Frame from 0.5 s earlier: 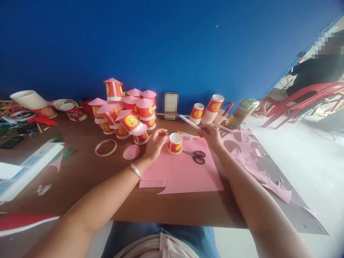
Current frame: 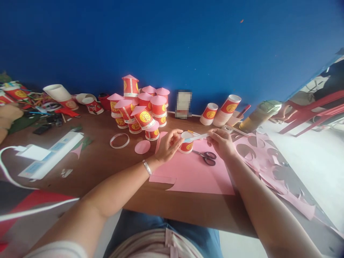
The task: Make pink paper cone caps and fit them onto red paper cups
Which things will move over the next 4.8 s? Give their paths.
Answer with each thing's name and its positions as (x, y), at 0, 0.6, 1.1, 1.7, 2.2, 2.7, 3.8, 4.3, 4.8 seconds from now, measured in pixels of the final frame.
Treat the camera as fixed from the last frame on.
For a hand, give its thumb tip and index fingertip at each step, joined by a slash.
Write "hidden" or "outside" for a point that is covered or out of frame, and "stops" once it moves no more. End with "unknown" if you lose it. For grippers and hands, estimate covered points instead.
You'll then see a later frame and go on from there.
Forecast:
red paper cup with yellow emblem: (187, 143) (187, 143) (187, 143) (187, 143) (187, 143) (186, 142) (180, 137) (181, 138) (181, 142)
white marker with green end: (196, 138) (201, 138) (201, 138) (205, 133) (211, 130) (206, 138) (208, 150) (201, 161) (204, 166)
left hand: (183, 138)/(182, 134) (186, 143)/(185, 135) (186, 142)/(186, 135) (182, 137)/(184, 133) (185, 140)/(177, 127) (190, 146)/(189, 135) (180, 132)/(186, 134) (180, 130)/(187, 136) (185, 134)/(184, 140)
right hand: (209, 132)/(209, 135) (199, 138)/(193, 140) (201, 135)/(196, 139) (198, 136)/(198, 131) (204, 133)/(204, 130) (201, 140)/(199, 138) (199, 148)/(198, 146) (193, 162)/(187, 146) (191, 158)/(191, 158)

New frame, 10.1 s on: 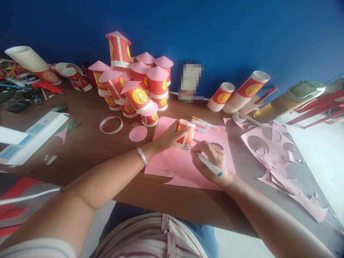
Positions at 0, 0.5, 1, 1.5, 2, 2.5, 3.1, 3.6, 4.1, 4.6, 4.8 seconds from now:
left hand: (193, 125)/(189, 130) (193, 126)/(189, 130) (192, 125)/(188, 129) (192, 124)/(189, 132) (193, 125)/(190, 132) (194, 125)/(187, 138) (193, 125)/(188, 132) (194, 125)/(190, 131) (194, 125)/(189, 132) (195, 126)/(193, 135) (195, 127)/(194, 134)

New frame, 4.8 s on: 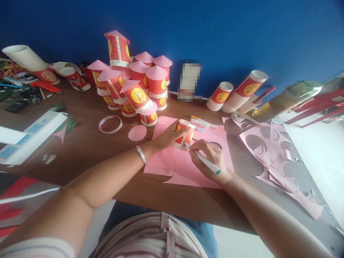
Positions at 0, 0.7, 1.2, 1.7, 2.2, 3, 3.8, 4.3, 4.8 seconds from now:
white marker with green end: (204, 160) (207, 159) (207, 160) (208, 158) (209, 159) (208, 160) (206, 161) (206, 161) (212, 162)
left hand: (194, 126)/(193, 133) (192, 127)/(192, 133) (194, 126)/(189, 137) (193, 126)/(191, 132) (193, 125)/(189, 133) (192, 124)/(187, 134) (193, 124)/(187, 135) (194, 124)/(187, 141) unknown

